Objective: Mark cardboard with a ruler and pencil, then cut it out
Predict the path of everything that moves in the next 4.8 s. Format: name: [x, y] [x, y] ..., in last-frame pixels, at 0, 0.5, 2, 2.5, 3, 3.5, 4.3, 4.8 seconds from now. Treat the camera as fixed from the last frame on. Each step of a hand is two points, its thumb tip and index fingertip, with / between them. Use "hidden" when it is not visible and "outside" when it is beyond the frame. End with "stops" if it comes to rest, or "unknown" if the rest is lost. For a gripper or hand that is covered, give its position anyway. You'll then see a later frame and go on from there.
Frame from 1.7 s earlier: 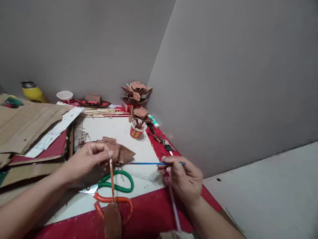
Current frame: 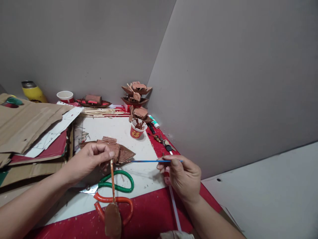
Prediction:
brown miniature paddle: [114, 202] [114, 201] [114, 201] [114, 201] [114, 200] [119, 192] [144, 196] [144, 195]
thin blue paintbrush: [149, 161] [147, 165] [146, 167] [146, 167] [161, 136] [148, 130] [150, 126] [150, 126]
left hand: [118, 153]/[108, 165] [119, 152]/[109, 165] [119, 152]/[109, 165] [118, 152]/[109, 165] [117, 152]/[107, 163] [114, 146]/[108, 159] [136, 162]/[134, 173] [147, 157]/[141, 167]
right hand: [171, 158]/[163, 158] [167, 160]/[160, 161] [165, 171]/[159, 168] [163, 169]/[159, 166] [173, 141]/[169, 136] [158, 130]/[156, 122] [137, 166]/[135, 169] [140, 168]/[144, 170]

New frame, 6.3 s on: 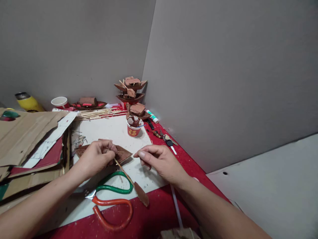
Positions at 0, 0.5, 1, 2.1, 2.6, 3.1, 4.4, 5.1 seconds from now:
pink hot glue gun: [194, 180] [194, 180] [194, 180] [194, 180] [194, 180] [174, 172] [161, 165] [146, 162]
right hand: [137, 153]/[135, 160] [136, 154]/[135, 161] [134, 156]/[136, 165] [133, 157]/[135, 166] [133, 158]/[134, 167] [181, 172]/[174, 168] [155, 176]/[144, 171] [138, 168]/[145, 183]

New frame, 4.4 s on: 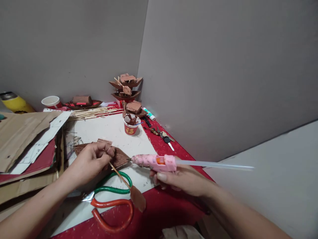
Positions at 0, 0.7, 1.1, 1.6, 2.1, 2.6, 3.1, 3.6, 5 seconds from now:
brown miniature paddle: [128, 186] [128, 185] [127, 186] [126, 186] [125, 186] [123, 187] [118, 183] [113, 175] [112, 173]
pink hot glue gun: [160, 163] [145, 161] [145, 161] [145, 161] [172, 164] [175, 162] [172, 164] stops
left hand: [114, 156]/[113, 159] [115, 157]/[114, 159] [115, 158]/[115, 159] [113, 158]/[115, 161] [110, 159]/[112, 164] [109, 158]/[109, 164] [106, 162]/[109, 165] [106, 161]/[108, 166] [103, 162]/[104, 166]
right hand: [155, 174]/[143, 170] [137, 167]/[144, 183] [138, 165]/[147, 182] [138, 167]/[150, 184] [162, 172]/[156, 175] [179, 166]/[179, 158] [119, 183]/[121, 177] [110, 179]/[116, 174] [109, 177]/[113, 172]

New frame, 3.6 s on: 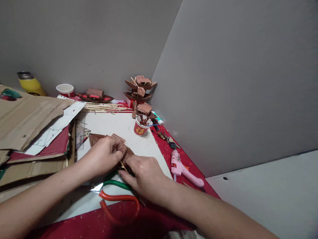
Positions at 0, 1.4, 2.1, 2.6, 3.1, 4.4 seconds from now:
brown miniature paddle: [125, 169] [124, 167] [136, 162] [137, 161] [140, 161] [139, 156]
left hand: [121, 154]/[123, 159] [117, 155]/[119, 159] [118, 150]/[120, 152] [119, 156]/[120, 157] [125, 155]/[125, 161] [125, 157]/[124, 159]
right hand: [121, 172]/[125, 169] [120, 171]/[123, 166] [150, 166]/[152, 145] [175, 176]/[173, 182] [155, 173]/[150, 162] [151, 174]/[145, 160]

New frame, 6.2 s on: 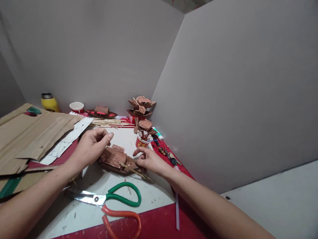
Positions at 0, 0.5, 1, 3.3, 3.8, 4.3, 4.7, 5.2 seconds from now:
brown miniature paddle: [139, 174] [147, 168] [140, 173] hidden [76, 187] [96, 196] [111, 203] [119, 204]
brown cardboard model boat: [115, 159] [124, 141] [117, 142] hidden [95, 143] [107, 155] [117, 164] [120, 163]
left hand: [115, 134]/[108, 144] [97, 120]/[95, 117] [95, 128]/[108, 124] unknown
right hand: [137, 164]/[134, 157] [146, 156]/[145, 149] [138, 157]/[141, 152] unknown

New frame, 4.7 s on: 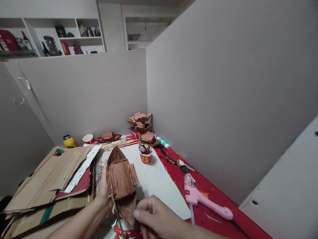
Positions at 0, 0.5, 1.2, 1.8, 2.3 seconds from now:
brown miniature paddle: [118, 220] [124, 219] [138, 213] [153, 210] [139, 132]
brown cardboard model boat: [121, 183] [121, 181] [121, 178] [122, 176] [112, 139]
left hand: [112, 164]/[118, 160] [110, 161]/[120, 161] [102, 155]/[116, 154] [102, 171]/[114, 158] [102, 137]/[104, 137]
right hand: [129, 212]/[140, 230] [134, 215]/[135, 222] [147, 200]/[146, 206] [151, 186]/[147, 197] [150, 165]/[150, 176]

